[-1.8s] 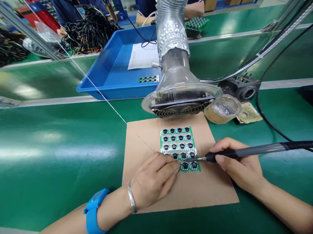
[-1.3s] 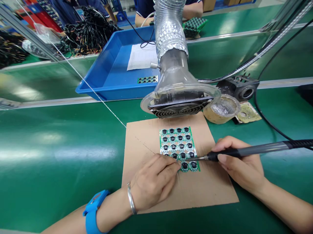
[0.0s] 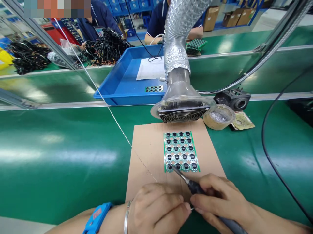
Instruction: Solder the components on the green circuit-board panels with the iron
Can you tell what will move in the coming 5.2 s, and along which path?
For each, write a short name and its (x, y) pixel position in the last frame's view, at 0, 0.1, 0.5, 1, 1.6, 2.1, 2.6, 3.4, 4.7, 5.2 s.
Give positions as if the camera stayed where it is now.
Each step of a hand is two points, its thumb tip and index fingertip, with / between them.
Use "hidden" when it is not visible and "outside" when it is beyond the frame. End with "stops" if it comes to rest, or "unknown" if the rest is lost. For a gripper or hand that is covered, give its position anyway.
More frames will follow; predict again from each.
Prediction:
black and grey soldering iron: (215, 209) (219, 203) (247, 155) (247, 155) (247, 154) (247, 154) (248, 154) (251, 154) (249, 155) (250, 158)
thin silver solder wire: (125, 136) (117, 142) (123, 136) (123, 141) (123, 139) (123, 136) (125, 134) (123, 136) (126, 131) (122, 142)
left hand: (181, 209)/(187, 206) (172, 199)/(180, 195) (181, 209)/(181, 213) (170, 182)/(173, 183) (172, 181)/(176, 181) (173, 181)/(177, 179) (176, 178)/(179, 177) (174, 182)/(177, 181) (177, 177)/(179, 176) (165, 185)/(166, 186)
right hand: (203, 203)/(194, 204) (207, 194)/(198, 195) (228, 151)/(222, 143) (222, 155)/(220, 154) (221, 155)/(220, 154) (222, 155)/(222, 155) (224, 155)/(223, 155) (230, 153)/(227, 153) (225, 155)/(223, 153) (230, 159)/(226, 156)

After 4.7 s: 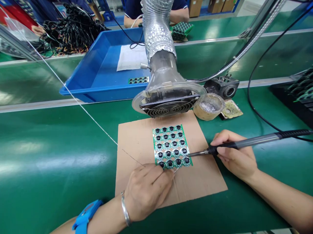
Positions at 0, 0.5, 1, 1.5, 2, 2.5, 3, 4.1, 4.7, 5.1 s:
black and grey soldering iron: (241, 144) (243, 148) (216, 165) (213, 164) (214, 163) (214, 163) (215, 163) (222, 161) (227, 159) (224, 160)
thin silver solder wire: (105, 133) (100, 147) (99, 139) (97, 140) (98, 138) (99, 137) (99, 137) (101, 136) (103, 132) (104, 130)
left hand: (169, 176)/(172, 174) (156, 188)/(158, 189) (149, 207)/(142, 218) (149, 202)/(142, 213) (151, 198)/(144, 208) (153, 196)/(147, 205) (154, 195)/(147, 204) (159, 190)/(157, 192) (163, 187)/(161, 190) (164, 186)/(163, 186)
right hand: (217, 147)/(215, 145) (223, 151)/(218, 148) (192, 166)/(189, 164) (191, 166)/(187, 164) (191, 166)/(188, 165) (192, 165)/(189, 163) (193, 165)/(191, 164) (200, 163)/(197, 162) (204, 161)/(202, 160) (202, 162)/(200, 162)

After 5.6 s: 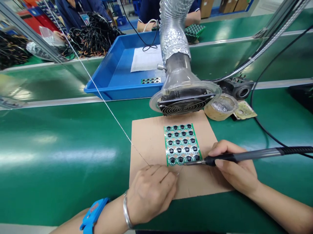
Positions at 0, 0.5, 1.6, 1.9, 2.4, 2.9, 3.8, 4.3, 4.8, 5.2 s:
black and grey soldering iron: (241, 156) (251, 156) (244, 156) (245, 155) (247, 155) (248, 154) (263, 150) (258, 156) stops
thin silver solder wire: (121, 127) (122, 128) (122, 130) (122, 131) (122, 129) (123, 127) (127, 116) (125, 123) (126, 122) (127, 120)
left hand: (174, 181)/(173, 182) (178, 182)/(180, 181) (177, 180)/(179, 179) (177, 181)/(179, 179) (179, 180)/(181, 178) (180, 179)/(183, 176) (192, 191)/(193, 191) (187, 183)/(191, 180) (188, 179)/(191, 176) (190, 177)/(192, 174)
right hand: (215, 158)/(214, 156) (225, 156)/(222, 154) (220, 158)/(218, 157) (221, 157)/(219, 156) (222, 157)/(220, 156) (223, 157)/(222, 155) (238, 151)/(234, 149) (230, 157)/(229, 156) stops

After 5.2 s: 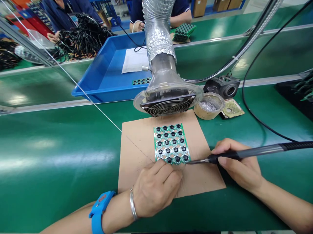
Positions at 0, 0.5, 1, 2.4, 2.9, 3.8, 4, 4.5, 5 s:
thin silver solder wire: (113, 123) (115, 123) (115, 121) (118, 120) (118, 120) (119, 122) (118, 121) (121, 120) (119, 123)
left hand: (177, 178)/(180, 175) (178, 177)/(180, 174) (178, 176)/(180, 174) (179, 177)/(182, 174) (178, 176)/(182, 173) (178, 176)/(180, 174) (179, 177)/(182, 173) (180, 174)/(183, 171) (174, 170)/(176, 167)

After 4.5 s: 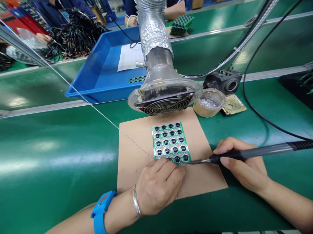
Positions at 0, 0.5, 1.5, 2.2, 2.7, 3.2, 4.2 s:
black and grey soldering iron: (246, 154) (250, 153) (256, 150) (267, 160) (211, 167) (207, 159) (217, 167)
thin silver solder wire: (112, 122) (109, 126) (89, 124) (90, 111) stops
green circuit-board panel with black components: (170, 144) (170, 144) (170, 144) (171, 145) (170, 150) (164, 165) (168, 168)
left hand: (180, 175)/(183, 172) (173, 171)/(176, 169) (144, 145)/(145, 144) (152, 144)/(154, 131) (154, 139)/(155, 126) (149, 152)/(151, 150) (133, 163)/(137, 157)
right hand: (220, 156)/(218, 155) (226, 155)/(222, 154) (231, 151)/(226, 148) (236, 137)/(235, 127) (195, 161)/(193, 150) (197, 158)/(194, 150) (202, 157)/(195, 149)

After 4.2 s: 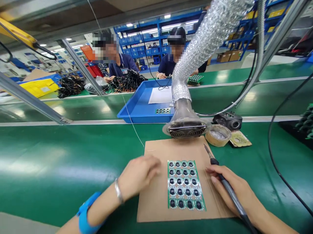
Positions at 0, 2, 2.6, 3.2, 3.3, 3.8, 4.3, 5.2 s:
black and grey soldering iron: (228, 189) hidden (225, 163) (213, 167) stops
thin silver solder wire: (132, 125) (132, 125) (126, 143) stops
green circuit-board panel with black components: (185, 184) (179, 179) (184, 183) stops
left hand: (158, 172)/(160, 168) (163, 171)/(163, 174) (156, 178)/(158, 181) (157, 178)/(156, 182) (157, 178)/(155, 183) (159, 177)/(157, 182) stops

